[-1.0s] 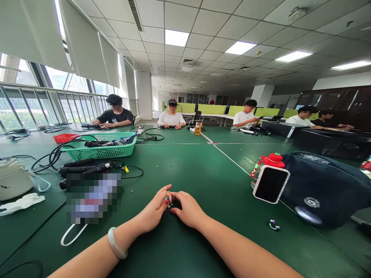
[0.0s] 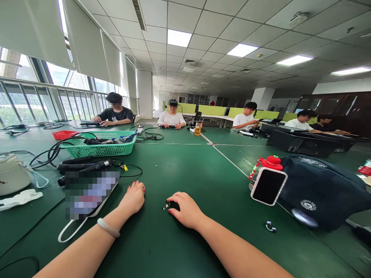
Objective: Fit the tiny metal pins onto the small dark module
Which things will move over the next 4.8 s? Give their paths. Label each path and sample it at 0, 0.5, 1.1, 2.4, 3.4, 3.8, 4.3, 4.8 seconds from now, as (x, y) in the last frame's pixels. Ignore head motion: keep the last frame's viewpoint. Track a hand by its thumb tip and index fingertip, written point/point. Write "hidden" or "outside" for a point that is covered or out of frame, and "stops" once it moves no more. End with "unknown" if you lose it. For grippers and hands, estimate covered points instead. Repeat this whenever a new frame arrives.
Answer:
left hand: (142, 189)/(143, 192) (139, 187)/(139, 190) (164, 202)/(164, 207) (164, 196)/(170, 195) (161, 199)/(168, 193) (162, 199)/(168, 194) (164, 201)/(169, 197) (168, 203)/(172, 194)
right hand: (169, 210)/(166, 201) (170, 210)/(166, 201) (171, 210)/(168, 200) (171, 212)/(171, 211) (215, 166)/(229, 143) (174, 213)/(170, 202) (173, 211)/(172, 212) (173, 197)/(170, 199)

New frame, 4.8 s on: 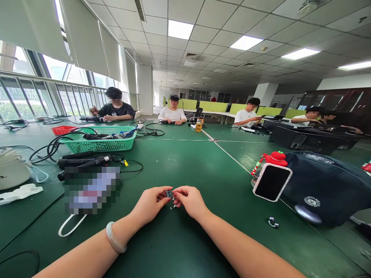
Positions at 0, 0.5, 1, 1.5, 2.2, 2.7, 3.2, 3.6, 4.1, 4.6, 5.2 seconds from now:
small dark module: (169, 194) (170, 196) (170, 198) (166, 196) (165, 194) (165, 197) (165, 198) (166, 199) (166, 199) stops
left hand: (170, 198)/(173, 189) (170, 202)/(176, 192) (170, 203)/(175, 193) (167, 199)/(172, 192) (167, 197)/(167, 192) (169, 202)/(165, 198) (168, 203)/(164, 198) (168, 204)/(165, 199) (168, 204)/(165, 200) (169, 204)/(165, 200) (171, 209)/(167, 202)
right hand: (174, 192)/(172, 194) (174, 195)/(173, 198) (173, 197)/(172, 200) (175, 204)/(173, 200) (177, 203)/(176, 206) (179, 202)/(176, 203) (176, 202)/(177, 202) (177, 201)/(177, 204) (178, 202)/(179, 205) (179, 200)/(179, 203) (173, 202)/(171, 205)

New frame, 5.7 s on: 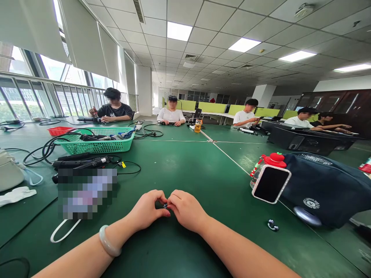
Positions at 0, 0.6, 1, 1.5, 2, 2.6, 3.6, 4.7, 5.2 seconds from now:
left hand: (169, 213)/(165, 206) (165, 205)/(162, 201) (165, 207)/(162, 202) (166, 207)/(162, 202) (165, 207)/(162, 203) (165, 206)/(162, 202) (167, 211)/(165, 206) stops

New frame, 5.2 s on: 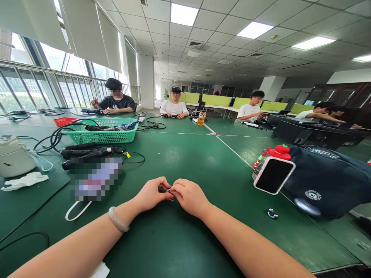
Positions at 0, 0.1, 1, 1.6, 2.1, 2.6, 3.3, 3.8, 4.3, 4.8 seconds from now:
small dark module: (169, 191) (169, 190) (165, 184) (165, 185) (169, 188) (169, 188) (169, 188) (164, 182) (142, 158) (158, 175)
left hand: (173, 196)/(169, 191) (173, 196)/(169, 191) (167, 187)/(164, 184) (167, 188)/(165, 185) (172, 193)/(167, 190) (173, 191)/(167, 189) (172, 191)/(166, 188) (168, 183)/(162, 183) (146, 159)/(142, 159) (160, 178)/(157, 176)
right hand: (174, 191)/(172, 194) (174, 189)/(171, 192) (169, 200)/(165, 204) (172, 197)/(167, 200) (177, 189)/(170, 190) (176, 189)/(168, 189) (176, 189)/(169, 190) (171, 192)/(169, 169) (277, 152)/(255, 154) (185, 211)/(180, 194)

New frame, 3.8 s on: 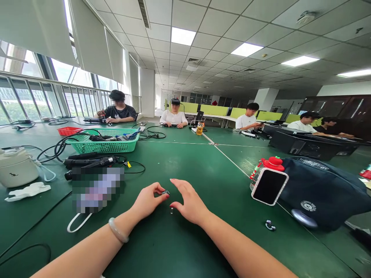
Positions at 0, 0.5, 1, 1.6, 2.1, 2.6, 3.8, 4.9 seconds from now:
small dark module: (165, 193) (145, 169) (159, 186) (169, 199) stops
left hand: (168, 194)/(163, 193) (149, 171)/(144, 170) (161, 189)/(158, 187) (170, 202)/(167, 198) stops
right hand: (172, 203)/(170, 180) (269, 165)/(251, 166) (185, 222)/(180, 205) (176, 215)/(177, 215) (170, 215)/(170, 216) (177, 209)/(175, 212) (182, 203)/(179, 208) (177, 207)/(178, 209)

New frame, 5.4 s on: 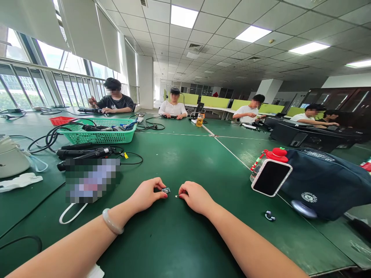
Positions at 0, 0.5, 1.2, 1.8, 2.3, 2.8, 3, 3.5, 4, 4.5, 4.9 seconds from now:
small dark module: (166, 190) (167, 192) (169, 192) (166, 192) hidden hidden hidden hidden (164, 194) (173, 199) (174, 203)
tiny metal pin: (177, 196) (176, 190) (173, 190) hidden hidden hidden hidden hidden hidden hidden hidden
left hand: (167, 195)/(164, 191) (169, 198)/(166, 193) (169, 198)/(167, 192) (170, 195)/(172, 192) (127, 177)/(132, 176) (129, 175)/(134, 172) (129, 174)/(135, 169) (143, 181)/(150, 176) (154, 182)/(148, 168) (171, 208)/(175, 189) (174, 207)/(180, 199)
right hand: (182, 194)/(181, 197) (181, 188)/(179, 192) (174, 192)/(171, 190) (165, 198)/(170, 197) (178, 189)/(178, 194) (178, 192)/(177, 196) (178, 193)/(176, 196) (178, 193)/(176, 197) (178, 192)/(176, 195) stops

